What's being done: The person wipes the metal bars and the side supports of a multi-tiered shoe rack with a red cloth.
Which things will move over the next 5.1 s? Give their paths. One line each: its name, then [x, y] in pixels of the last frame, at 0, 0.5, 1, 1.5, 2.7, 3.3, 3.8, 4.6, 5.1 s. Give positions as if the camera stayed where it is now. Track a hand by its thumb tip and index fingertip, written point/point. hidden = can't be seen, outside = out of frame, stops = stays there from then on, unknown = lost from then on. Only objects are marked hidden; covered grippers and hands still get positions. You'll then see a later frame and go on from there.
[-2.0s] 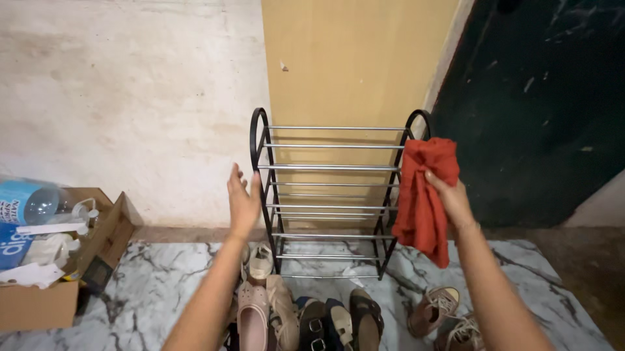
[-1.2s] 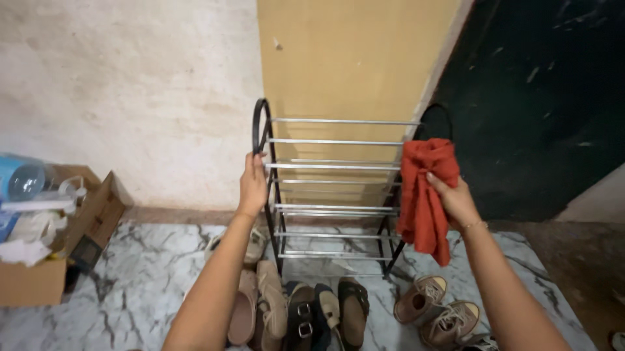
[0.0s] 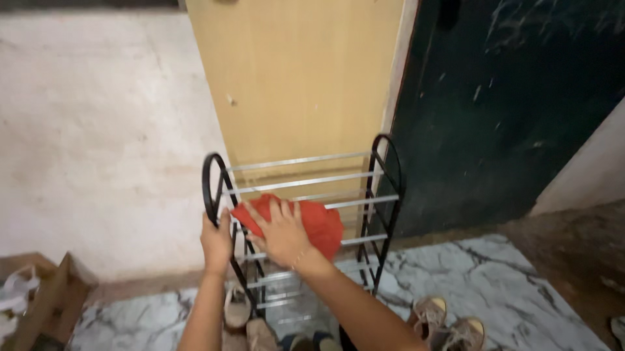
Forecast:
red cloth: [293, 222] [372, 220] [372, 223] [372, 223] [370, 223] [325, 229] [324, 225] [324, 227] [319, 220]
left hand: [225, 209]/[220, 209] [228, 213]/[221, 208] [226, 216]/[214, 212] [230, 214]/[216, 209] [226, 216]/[215, 212] [229, 216]/[217, 212] [227, 214]/[216, 211] [227, 211]/[223, 218] [224, 217]/[222, 224]
right hand: [253, 236]/[251, 201] [357, 228]/[350, 193] [353, 240]/[348, 196] [353, 238]/[350, 196] [353, 224]/[350, 196] [299, 239]/[287, 206] [299, 235]/[287, 203] [295, 235]/[286, 200] [336, 209]/[334, 182]

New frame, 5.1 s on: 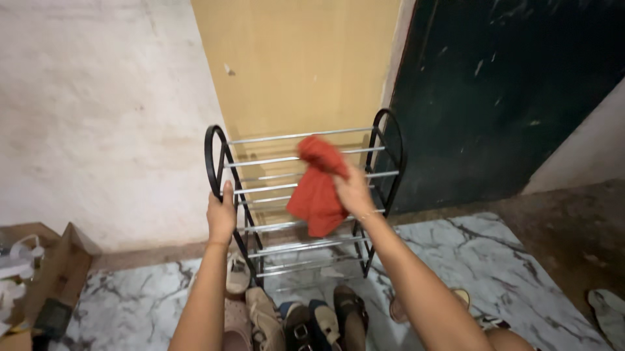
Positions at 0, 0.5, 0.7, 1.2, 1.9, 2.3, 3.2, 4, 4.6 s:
red cloth: [318, 187] [316, 186] [284, 188] [362, 184] [359, 186] [349, 179] [341, 178] [341, 183] [304, 183]
right hand: [335, 176]/[333, 151] [297, 198]/[294, 165] [261, 205]/[251, 171] [355, 197]/[337, 167] [357, 163]/[359, 144] [310, 158]/[317, 144] [322, 197]/[303, 170] [319, 199]/[303, 173] [280, 200]/[254, 177]

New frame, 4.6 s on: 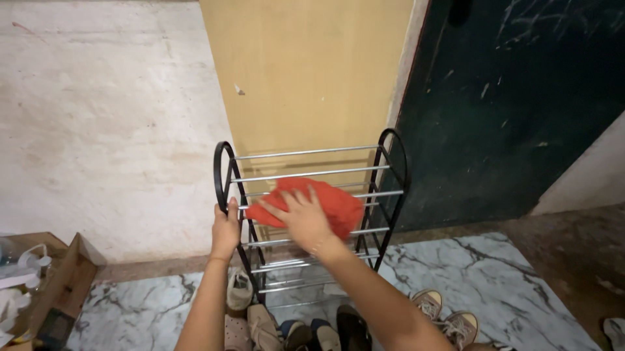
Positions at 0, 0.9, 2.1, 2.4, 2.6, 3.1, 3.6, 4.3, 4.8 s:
red cloth: [311, 207] [312, 221] [375, 216] [373, 218] [373, 216] [374, 214] [376, 217] [372, 213] [356, 220]
left hand: [232, 201]/[229, 207] [231, 201]/[229, 207] [228, 202]/[224, 208] [226, 202]/[222, 209] [227, 202]/[223, 209] [233, 200]/[232, 208] [234, 202]/[233, 209] [231, 201]/[219, 201] [246, 202]/[223, 199]
right hand: [286, 224]/[260, 200] [269, 224]/[263, 195] [352, 224]/[341, 190] [350, 225]/[339, 190] [351, 223]/[340, 190] [349, 222]/[342, 188] [351, 224]/[343, 189] [348, 222]/[337, 187] [318, 222]/[311, 191]

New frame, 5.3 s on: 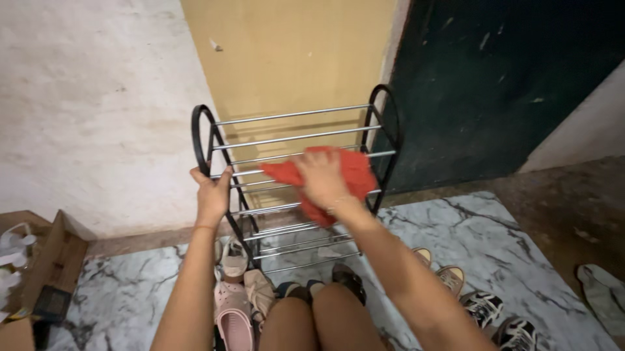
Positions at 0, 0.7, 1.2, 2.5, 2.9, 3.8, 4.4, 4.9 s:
red cloth: [327, 181] [367, 179] [364, 175] [329, 165] [363, 165] [285, 176] [353, 154] [369, 117]
left hand: [229, 168]/[206, 168] [230, 168]/[204, 165] [240, 159]/[214, 160] [233, 153]/[208, 154] [234, 156]/[203, 156] [236, 156]/[203, 157] stops
right hand: [302, 187]/[294, 157] [366, 163]/[350, 140] [342, 171]/[341, 143] [314, 152]/[300, 138] [350, 166]/[341, 136] [254, 176]/[247, 142] [378, 142]/[366, 109] [375, 95]/[378, 61]

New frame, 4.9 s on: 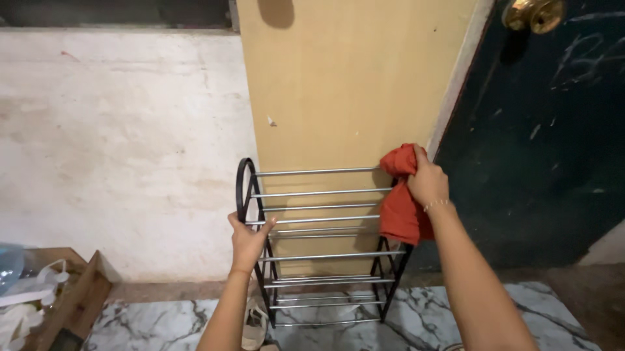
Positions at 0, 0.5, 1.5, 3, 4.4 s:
red cloth: [404, 193] [406, 211] [374, 266] [344, 273] [334, 237]
right hand: [411, 172]/[415, 142] [426, 217]/[447, 191] [352, 275]/[350, 246] [337, 258]/[332, 245] [329, 229]/[321, 214]

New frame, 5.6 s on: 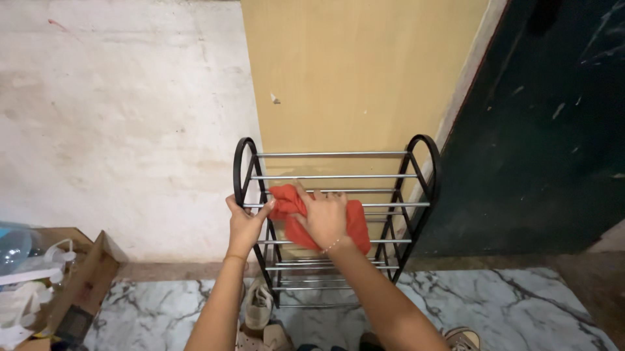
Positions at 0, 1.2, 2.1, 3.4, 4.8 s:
red cloth: [320, 217] [344, 219] [426, 203] [408, 179] [364, 184]
right hand: [293, 217]/[297, 180] [317, 221]/[324, 193] [424, 189]/[454, 166] [418, 174]/[440, 148] [312, 187]/[318, 165]

